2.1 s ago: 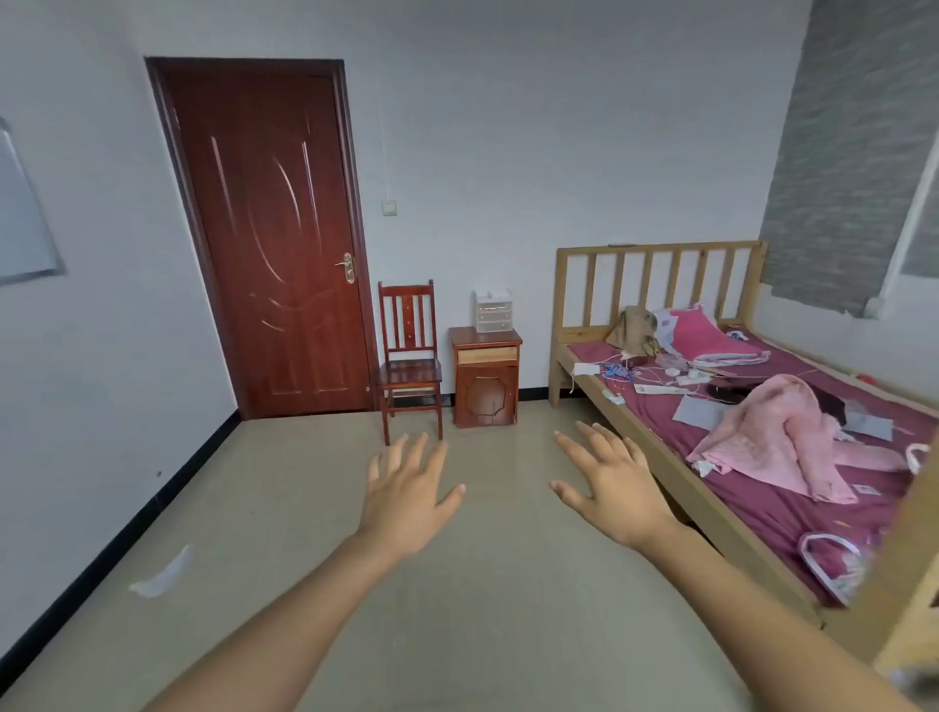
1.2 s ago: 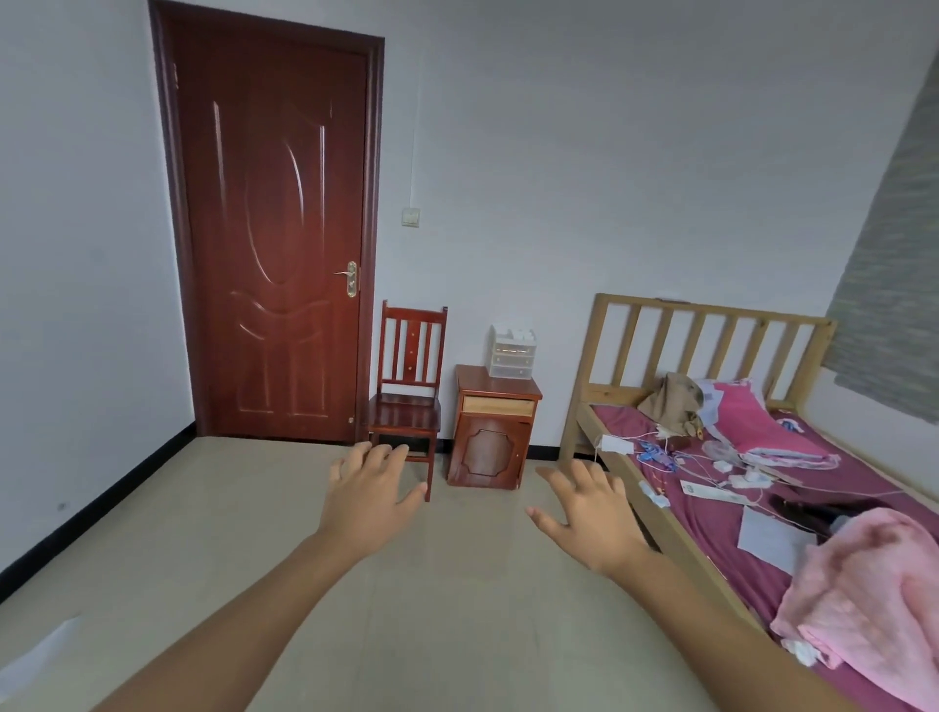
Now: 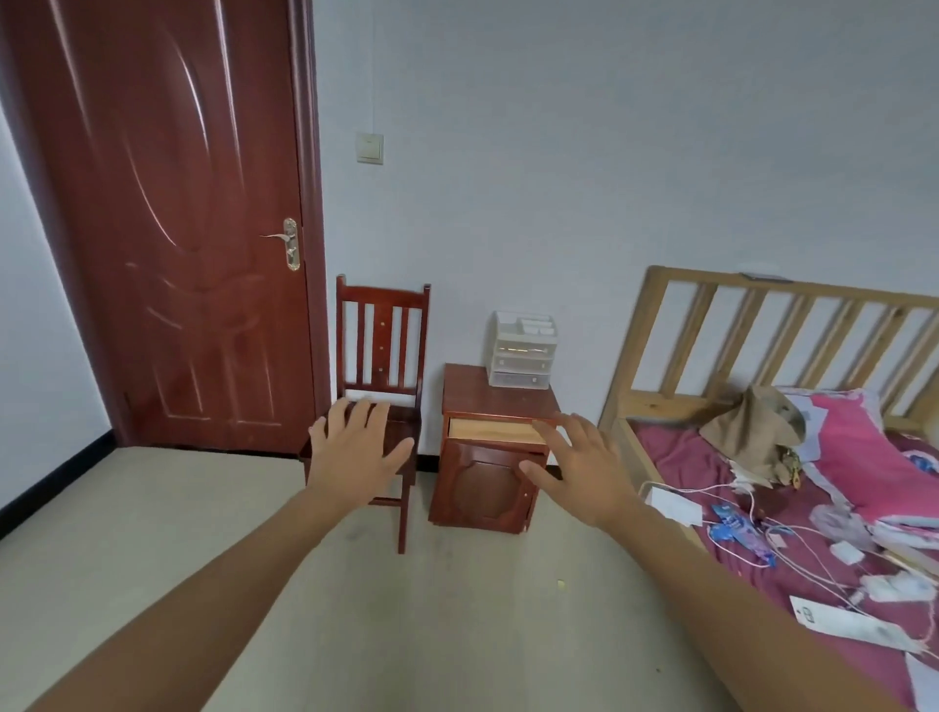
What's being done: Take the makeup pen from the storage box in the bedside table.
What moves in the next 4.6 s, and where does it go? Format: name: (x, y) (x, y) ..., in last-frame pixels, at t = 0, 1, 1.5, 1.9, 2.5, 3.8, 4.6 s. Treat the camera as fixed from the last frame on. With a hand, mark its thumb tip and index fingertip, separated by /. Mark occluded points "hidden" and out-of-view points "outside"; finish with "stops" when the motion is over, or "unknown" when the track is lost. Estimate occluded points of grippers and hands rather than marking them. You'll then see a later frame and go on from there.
left hand: (408, 432)/(385, 395) (488, 322)/(476, 312) (500, 316)/(489, 313) (504, 343)/(493, 346) (514, 339)/(503, 336) (503, 325)/(500, 326) (501, 333)/(499, 326)
right hand: (521, 462)/(530, 417) (540, 328)/(550, 343) (553, 324)/(560, 342) (556, 341)/(562, 359) (539, 335)/(537, 348) (528, 341)/(526, 345) (529, 356)/(527, 357)

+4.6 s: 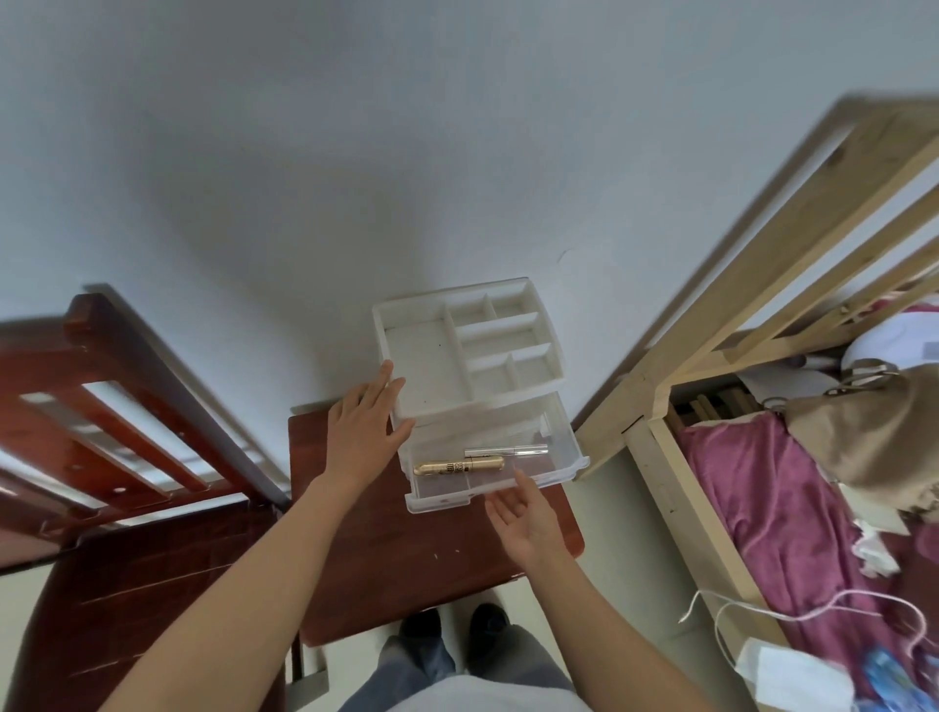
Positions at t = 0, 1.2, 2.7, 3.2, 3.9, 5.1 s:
gold and silver makeup pens: (469, 461) (469, 461) (469, 461) (469, 461) (499, 485) (416, 528)
blue and dark red makeup pens: hidden (496, 461) (486, 463) (485, 457) (562, 446) (556, 510)
left hand: (412, 416)/(400, 376) (412, 418)/(401, 376) (465, 543)/(458, 525) (467, 533)/(463, 525) (465, 489)/(480, 472) (421, 529)/(420, 557)
right hand: (504, 475)/(500, 478) (508, 494)/(502, 495) (513, 467)/(498, 446) (512, 459)/(503, 446) (568, 462)/(561, 462) (560, 545)/(549, 536)

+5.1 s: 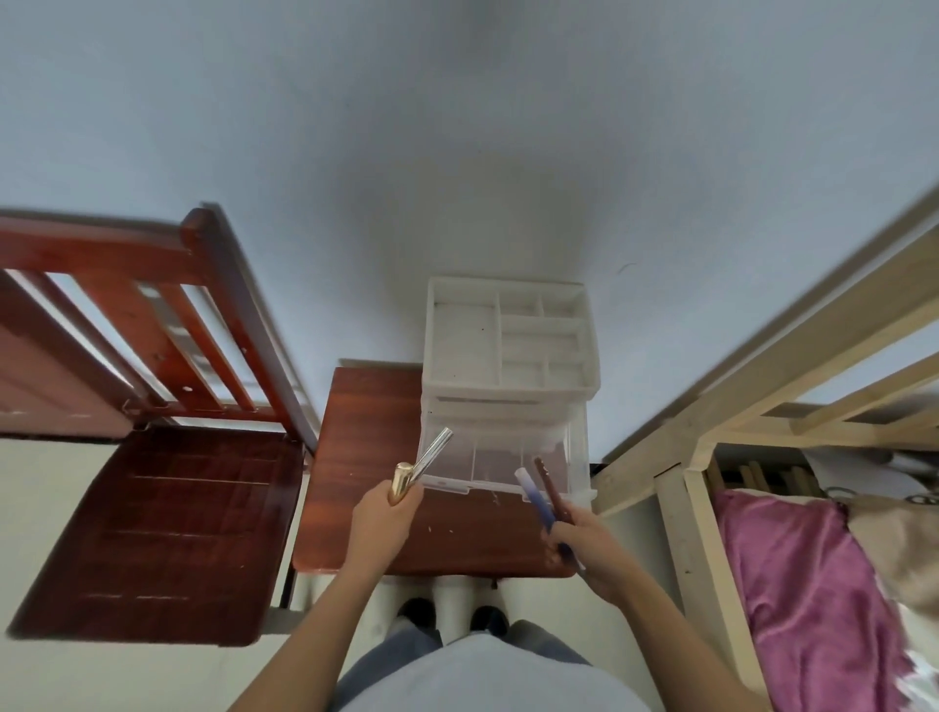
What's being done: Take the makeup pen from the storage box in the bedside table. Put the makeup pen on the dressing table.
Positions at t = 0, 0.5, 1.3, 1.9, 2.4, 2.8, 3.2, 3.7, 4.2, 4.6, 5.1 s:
clear plastic organizer drawer: (503, 452) (503, 450) (509, 404) (509, 404) hidden hidden hidden hidden hidden hidden hidden
gold and silver makeup pens: (409, 477) (418, 459) (432, 410) (219, 542) outside hidden hidden hidden hidden hidden hidden
blue and dark red makeup pens: (549, 506) (554, 477) (557, 407) (355, 428) outside outside hidden hidden hidden hidden hidden
left hand: (417, 485)/(409, 509) (425, 468)/(423, 485) (444, 414)/(449, 420) (241, 534)/(255, 538) outside unknown
right hand: (544, 542)/(536, 529) (540, 507)/(540, 503) (543, 429)/(540, 409) (368, 455)/(370, 447) outside outside unknown

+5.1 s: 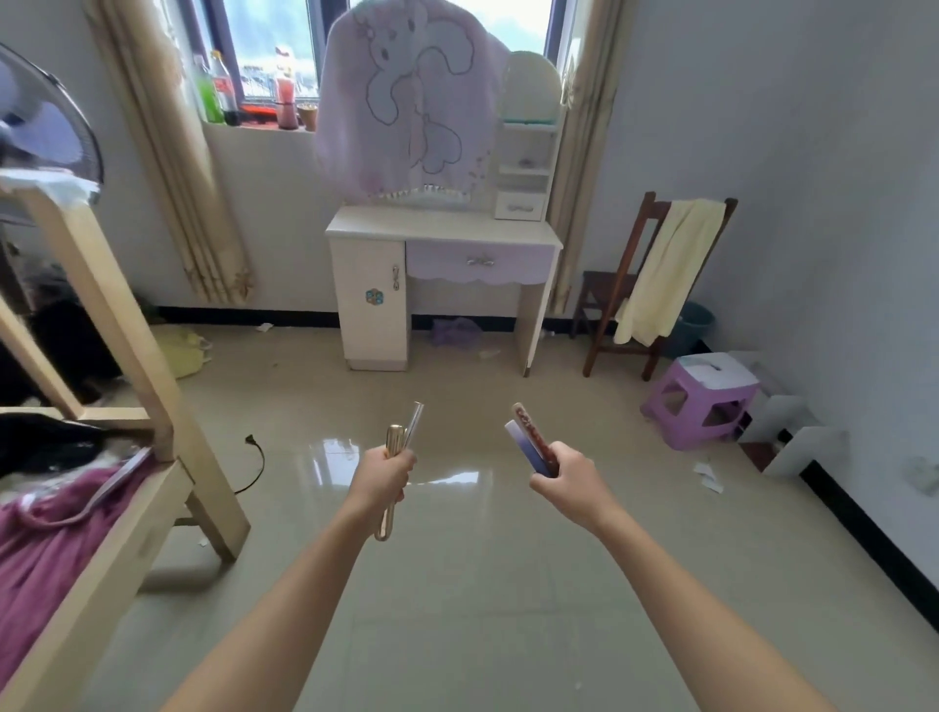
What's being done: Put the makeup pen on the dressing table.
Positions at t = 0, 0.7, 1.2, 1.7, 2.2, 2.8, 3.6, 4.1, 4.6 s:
gold and silver makeup pens: (396, 464) (371, 311) (367, 247) (346, 213) (333, 196) (349, 207) (349, 210) (353, 212) (357, 216)
blue and dark red makeup pens: (533, 443) (454, 286) (431, 230) (396, 203) (372, 188) (383, 196) (375, 211) (374, 212) (367, 213)
left hand: (408, 462)/(405, 467) (381, 307)/(376, 310) (373, 246)/(373, 244) (350, 212)/(352, 211) (337, 194)/(336, 197) (353, 207)/(353, 206) (350, 213)/(348, 212) stops
right hand: (535, 476)/(551, 476) (459, 304)/(469, 296) (435, 243)/(441, 239) (400, 211)/(403, 213) (375, 197)/(376, 190) (384, 202)/(386, 199) (372, 214)/(375, 214) (371, 215)/(374, 216) (362, 214)/(367, 217)

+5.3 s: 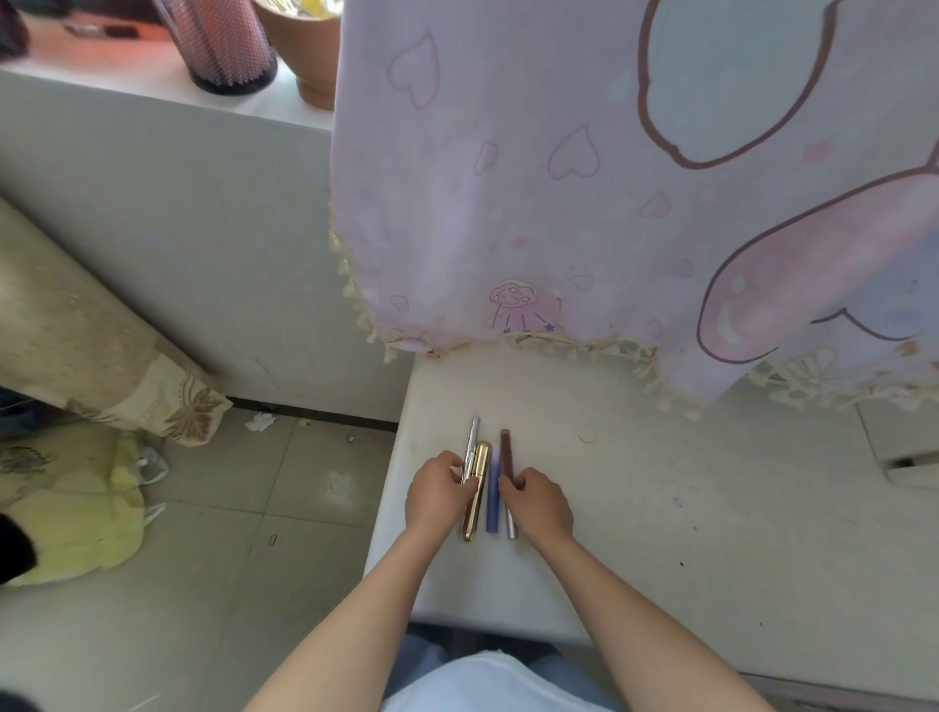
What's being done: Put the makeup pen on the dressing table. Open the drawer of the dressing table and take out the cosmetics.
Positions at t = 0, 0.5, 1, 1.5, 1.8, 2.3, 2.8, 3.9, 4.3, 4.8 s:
wide lilac-fronted drawer: (814, 681) (814, 681) (814, 681) (814, 681) (814, 681) (814, 681) (814, 681) (830, 685) outside outside
left hand: (472, 476)/(461, 464) (467, 475)/(460, 463) (504, 494)/(494, 476) (665, 692)/(650, 657) outside outside outside/(787, 701) outside/(789, 646) outside/(791, 649) outside/(795, 650)
right hand: (507, 474)/(511, 498) (518, 485)/(521, 485) (584, 545)/(605, 513) outside outside outside outside (868, 702)/(863, 702) outside outside

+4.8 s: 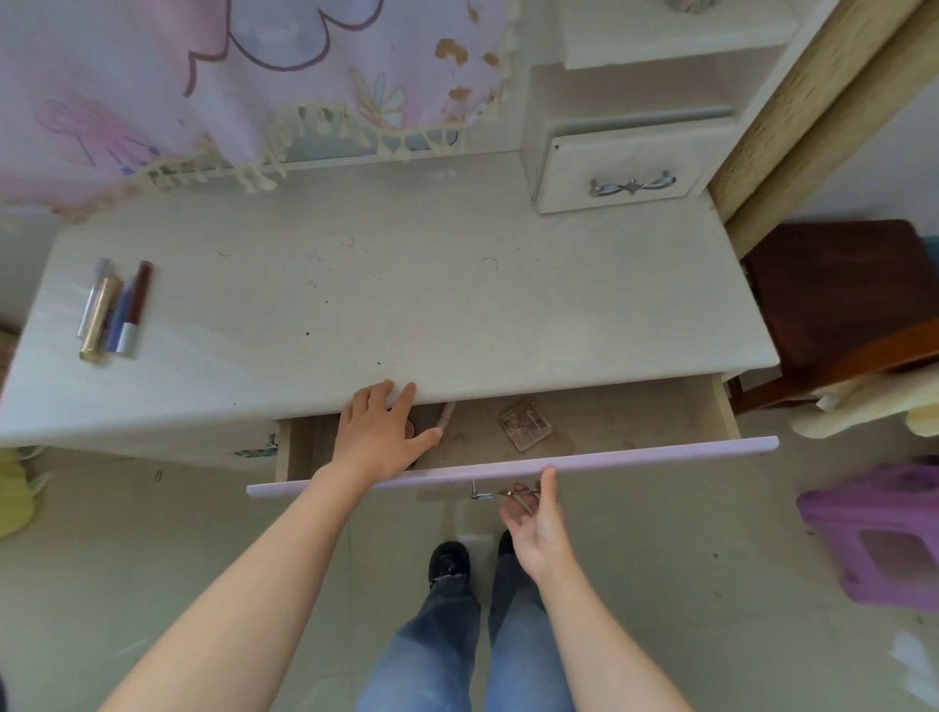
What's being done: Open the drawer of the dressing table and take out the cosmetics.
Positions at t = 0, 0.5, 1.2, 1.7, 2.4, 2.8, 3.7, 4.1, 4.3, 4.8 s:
wide lilac-fronted drawer: (514, 464) (517, 503) (516, 512) (515, 512) (503, 512) stops
beige foundation bottle with black cap: hidden (381, 492) (381, 492) (381, 492) (381, 492) (381, 492) (381, 490) (382, 492) (376, 485) (329, 451)
small round pink cosmetic pot: hidden hidden (405, 463) (405, 463) (405, 463) (405, 463) (402, 459) (428, 465) (438, 472) (433, 458)
left hand: (437, 424)/(411, 376) (435, 426)/(410, 377) (435, 428)/(411, 377) (432, 429)/(410, 376) (378, 483)/(380, 461) (322, 508)/(331, 497) (371, 489)/(373, 467) (366, 493)/(367, 473) (368, 489)/(370, 471) (341, 472)/(324, 447)
right hand: (543, 460)/(530, 474) (549, 501)/(527, 510) (546, 502)/(524, 510) (545, 498)/(522, 504) (517, 533)/(518, 526) (445, 506)/(452, 491) (408, 464)/(392, 451) (423, 462)/(432, 454) (432, 471)/(434, 453) (426, 472)/(419, 457)

